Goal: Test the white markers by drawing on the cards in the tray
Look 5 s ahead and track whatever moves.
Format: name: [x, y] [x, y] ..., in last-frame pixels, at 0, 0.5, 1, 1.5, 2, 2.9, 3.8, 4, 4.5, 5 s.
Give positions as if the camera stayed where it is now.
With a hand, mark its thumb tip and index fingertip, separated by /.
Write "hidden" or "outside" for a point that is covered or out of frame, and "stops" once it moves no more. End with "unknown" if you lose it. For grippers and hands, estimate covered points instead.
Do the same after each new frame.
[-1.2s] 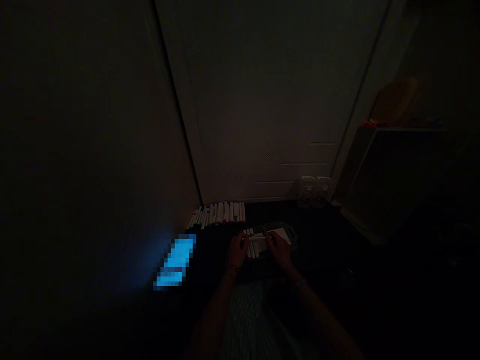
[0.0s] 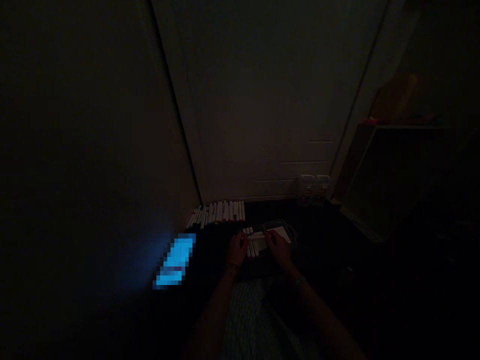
white marker: [256, 235] [256, 235] [257, 234] [259, 233] [265, 229] [258, 238] [262, 231] stops
left hand: [246, 238]/[248, 237] [246, 238]/[248, 237] [248, 238]/[249, 237] [255, 242]/[251, 230] [262, 249]/[255, 232] [256, 243]/[256, 233] [253, 239]/[256, 232] stops
right hand: [268, 234]/[266, 235] [268, 235]/[266, 235] [270, 234]/[267, 233] [274, 232]/[270, 230] [277, 232]/[276, 229] [263, 240]/[262, 236] [274, 231]/[270, 231] stops

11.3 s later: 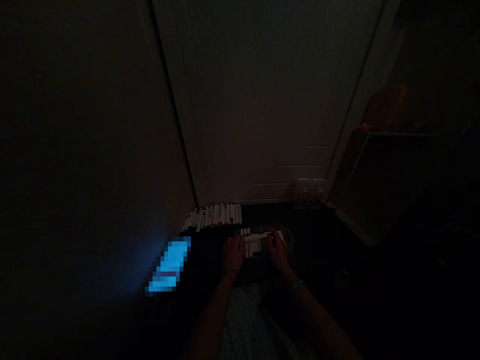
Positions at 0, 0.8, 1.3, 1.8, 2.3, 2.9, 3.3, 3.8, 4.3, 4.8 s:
right hand: [270, 236]/[267, 230] [269, 237]/[265, 233] [270, 236]/[266, 233] [270, 236]/[267, 232] [269, 237]/[266, 231] [269, 236]/[267, 233] [272, 234]/[271, 233] [253, 255]/[252, 250] [255, 250]/[253, 248] [258, 244]/[255, 237]

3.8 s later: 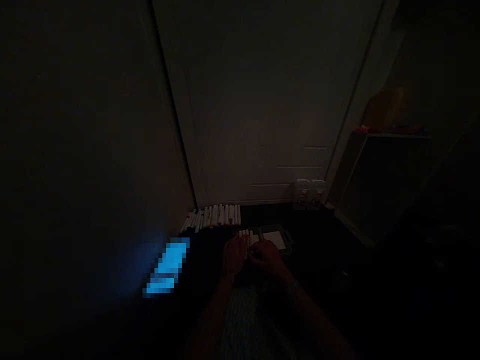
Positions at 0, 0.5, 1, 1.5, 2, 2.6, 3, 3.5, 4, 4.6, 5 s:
right hand: [252, 257]/[251, 251] [254, 251]/[252, 249] [257, 245]/[254, 238] [254, 249]/[249, 246] [255, 250]/[253, 236] stops

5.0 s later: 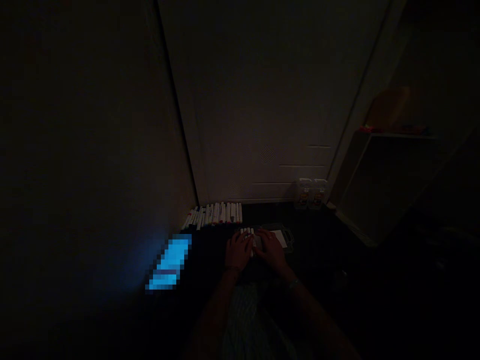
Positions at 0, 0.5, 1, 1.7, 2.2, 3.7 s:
right hand: [257, 247]/[256, 234] [257, 246]/[254, 235] [257, 245]/[253, 237] [258, 243]/[254, 243] [262, 242]/[260, 240] [264, 239]/[261, 238]

